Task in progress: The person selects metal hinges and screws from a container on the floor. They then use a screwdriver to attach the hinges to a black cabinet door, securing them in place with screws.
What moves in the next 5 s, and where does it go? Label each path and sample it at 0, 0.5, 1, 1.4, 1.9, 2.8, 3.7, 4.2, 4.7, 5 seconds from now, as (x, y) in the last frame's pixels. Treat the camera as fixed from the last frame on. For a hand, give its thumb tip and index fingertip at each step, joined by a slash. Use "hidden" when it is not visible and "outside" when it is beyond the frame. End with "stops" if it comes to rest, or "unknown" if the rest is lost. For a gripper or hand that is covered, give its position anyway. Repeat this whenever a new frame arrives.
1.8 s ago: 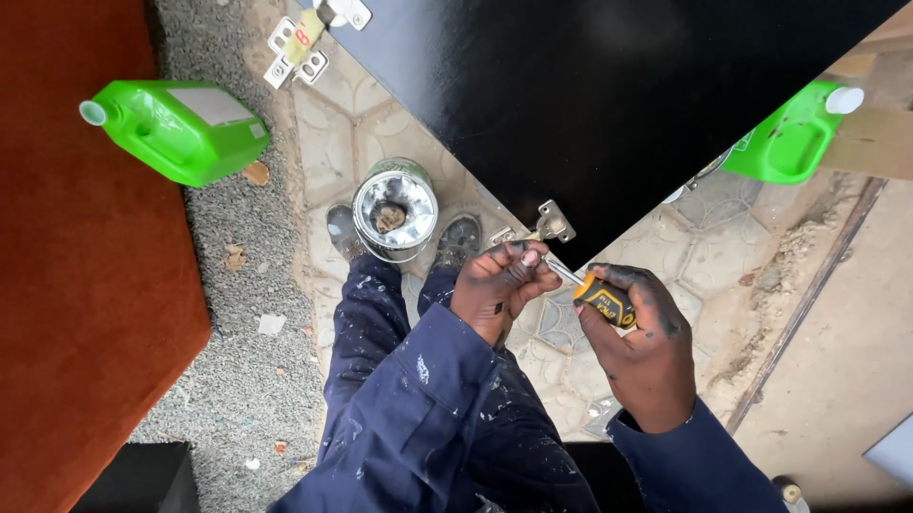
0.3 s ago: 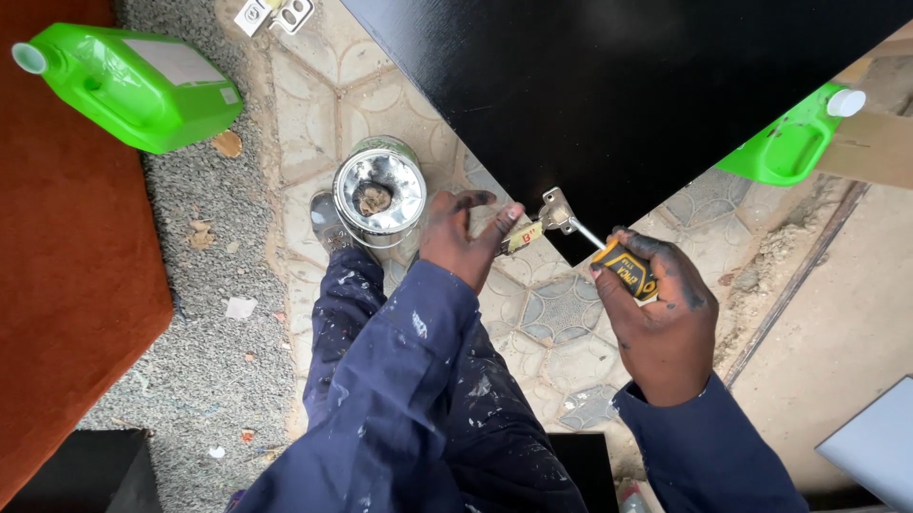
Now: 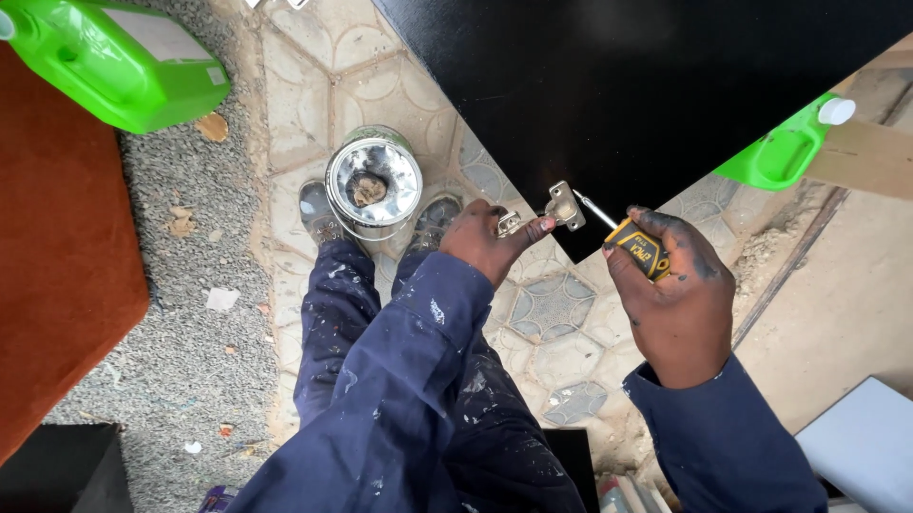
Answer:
yellow and black stubby screwdriver: (631, 241) (611, 230) (591, 220) (577, 211) (578, 209) (602, 203) (597, 204) (600, 203) (599, 196) (582, 210)
small silver screw: (576, 194) (558, 194) (548, 193) (544, 191) (543, 192) (564, 191) (565, 188) (568, 188) (565, 190) (554, 191)
left hand: (550, 220)/(502, 230) (551, 220)/(503, 226) (549, 220)/(502, 225) (549, 223)/(503, 231) (543, 220)/(510, 230) (534, 221)/(507, 225) (527, 218)/(503, 224) (531, 218)/(505, 222) stops
right hand: (612, 243)/(638, 217) (604, 236)/(622, 204) (586, 225)/(596, 196) (580, 206)/(608, 172) (564, 216)/(602, 196) (585, 225)/(612, 215) (598, 201)/(616, 224) (598, 193)/(617, 217) (582, 217)/(609, 203) (597, 211)/(608, 206)

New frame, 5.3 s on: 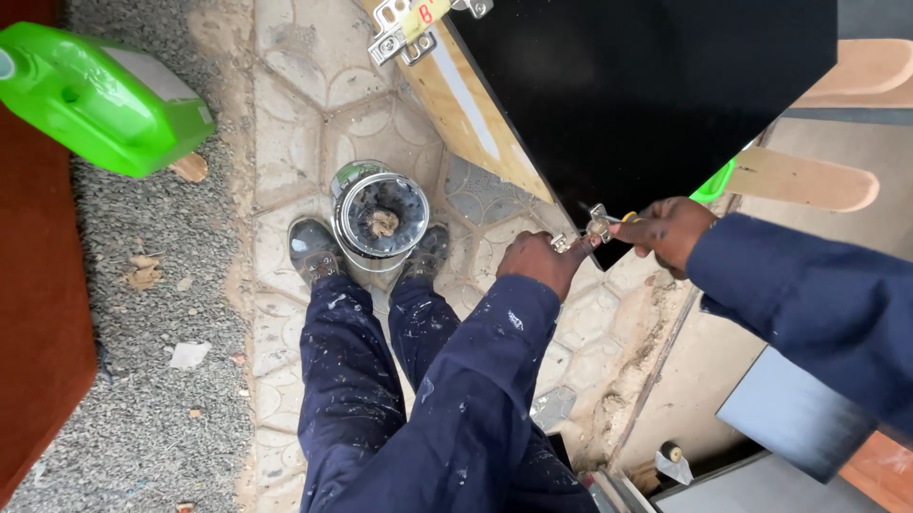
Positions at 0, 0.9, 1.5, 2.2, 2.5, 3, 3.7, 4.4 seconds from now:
yellow and black stubby screwdriver: (628, 219) (618, 227) (619, 229) (616, 234) (620, 225) (614, 235) (606, 240) (614, 234)
left hand: (600, 238)/(550, 244) (594, 236)/(545, 245) (594, 238)/(545, 246) (593, 241)/(547, 247) (595, 236)/(546, 246) (589, 241)/(542, 249) (587, 247)/(539, 257) (586, 251)/(544, 259)
right hand: (615, 226)/(634, 235) (610, 208)/(622, 223) (613, 212)/(623, 231) (624, 246)/(631, 223) (608, 222)/(618, 231) (633, 214)/(615, 225) (608, 259)/(623, 236) (597, 249)/(619, 233)

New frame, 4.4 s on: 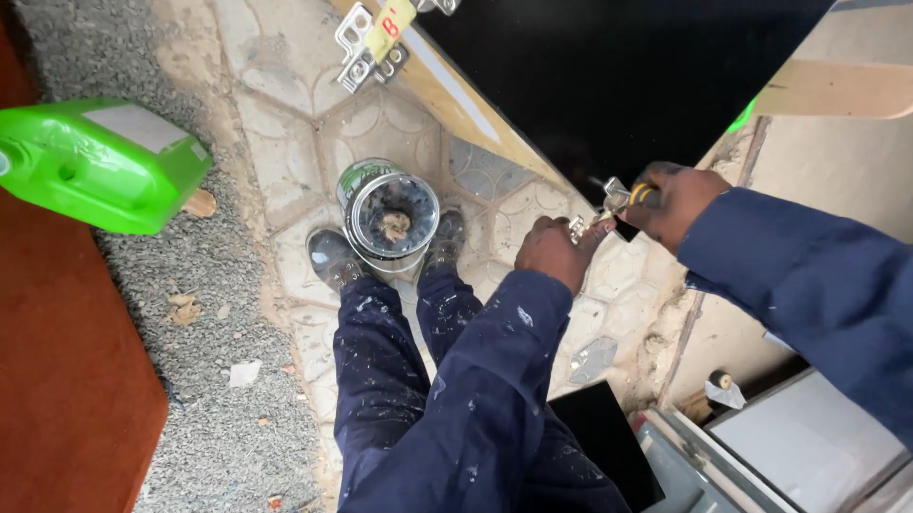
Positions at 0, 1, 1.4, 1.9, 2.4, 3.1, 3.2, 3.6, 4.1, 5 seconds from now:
yellow and black stubby screwdriver: (638, 195) (643, 197) (666, 297) (717, 296) (732, 288) (718, 278) (707, 274) (703, 243) (695, 237) (688, 232)
small silver screw: hidden hidden (543, 311) (639, 262) (679, 261) (674, 245) (666, 237) (648, 211) stops
left hand: (610, 223)/(567, 234) (613, 240)/(566, 249) (532, 293)/(543, 290) (639, 255)/(636, 245) (679, 255)/(675, 242) (666, 251)/(667, 239) (662, 245)/(664, 232) (640, 219)/(645, 205) (637, 217)/(643, 206) (645, 215)/(659, 205)
right hand: (622, 215)/(643, 193) (619, 214)/(632, 196) (647, 302)/(652, 276) (700, 298)/(714, 270) (726, 292)/(736, 279) (710, 289)/(728, 257) (700, 285)/(720, 256) (695, 253)/(709, 227) (683, 250)/(701, 222) (685, 251)/(714, 225)

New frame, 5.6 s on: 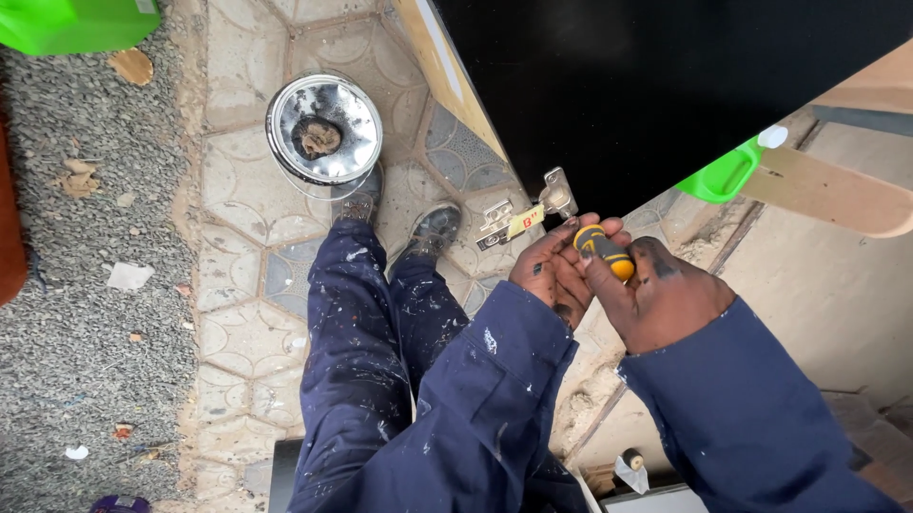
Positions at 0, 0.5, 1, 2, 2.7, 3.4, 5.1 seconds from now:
yellow and black stubby screwdriver: (602, 249) (606, 247) (601, 246) (606, 241) (603, 230) (594, 221) (580, 237)
left hand: (575, 224)/(600, 218) (572, 226)/(596, 222) (577, 226)/(597, 216) (583, 234)/(593, 226) (584, 231)/(590, 226) (558, 239)/(560, 241) (539, 219)/(520, 209)
right hand: (576, 267)/(631, 263) (611, 276)/(627, 251) (583, 269)/(632, 253) (595, 252)/(620, 241) (596, 247)/(622, 233) (573, 248)/(616, 233) (580, 254)/(594, 227)

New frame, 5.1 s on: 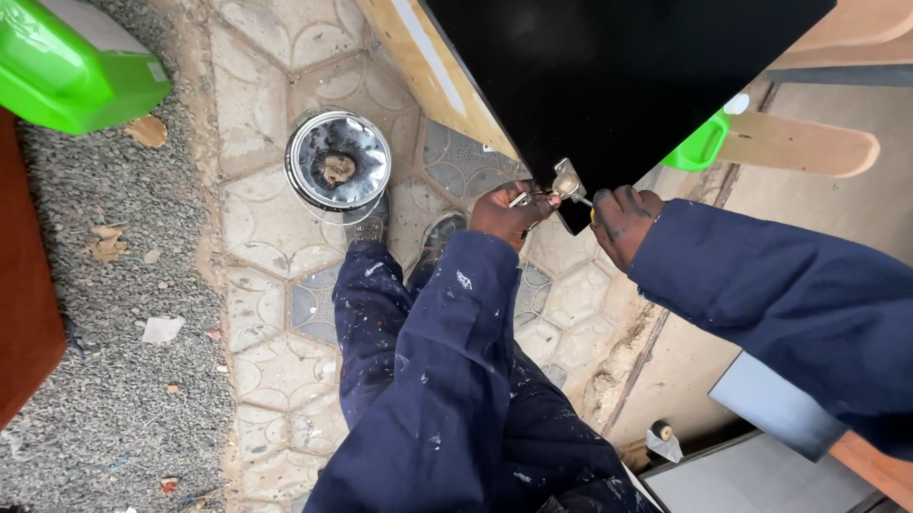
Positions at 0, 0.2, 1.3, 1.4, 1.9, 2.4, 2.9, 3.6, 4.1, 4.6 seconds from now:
yellow and black stubby screwdriver: (593, 211) (602, 205) (610, 206) (613, 206) (604, 204) (592, 208) (592, 214) (592, 218) (593, 220) (601, 217)
left hand: (557, 199)/(538, 195) (555, 195)/(536, 193) (553, 205)/(541, 196) (554, 205)/(542, 196) (559, 205)/(545, 196) (524, 195)/(528, 191) (530, 200)/(528, 192) (535, 193)/(531, 194) (551, 188)/(543, 195) (552, 188)/(544, 199)
right hand: (596, 226)/(604, 200) (610, 214)/(605, 196) (588, 216)/(620, 205) (592, 221)/(620, 207) (589, 219)/(609, 198) (598, 217)/(612, 208) (596, 225)/(608, 208) (591, 225)/(605, 212) (581, 220)/(605, 209) (583, 230)/(602, 209)

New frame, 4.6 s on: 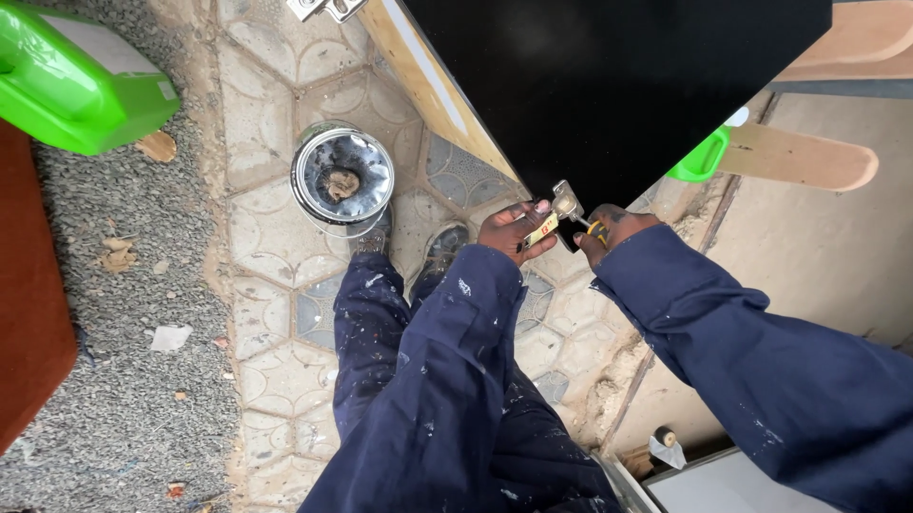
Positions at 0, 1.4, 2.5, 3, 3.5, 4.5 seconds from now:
yellow and black stubby screwdriver: (595, 231) (627, 240) (615, 227) (839, 58) outside outside
black cabinet door: (599, 78) (599, 78) (599, 78) outside outside outside
metal cabinet hinge with yellow label: (549, 221) (577, 221) (577, 209) (597, 202) (583, 203) outside
metal cabinet hinge with yellow label: (322, 6) (322, 6) outside outside outside (742, 138)
left hand: (546, 203)/(538, 212) (419, 62)/(379, 75) outside (474, 42)/(420, 64) (496, 15)/(425, 87) (744, 207)/(634, 194)
right hand: (576, 243)/(596, 222) (608, 248)/(621, 228) (588, 227)/(597, 220) (780, 54)/(781, 46) outside outside

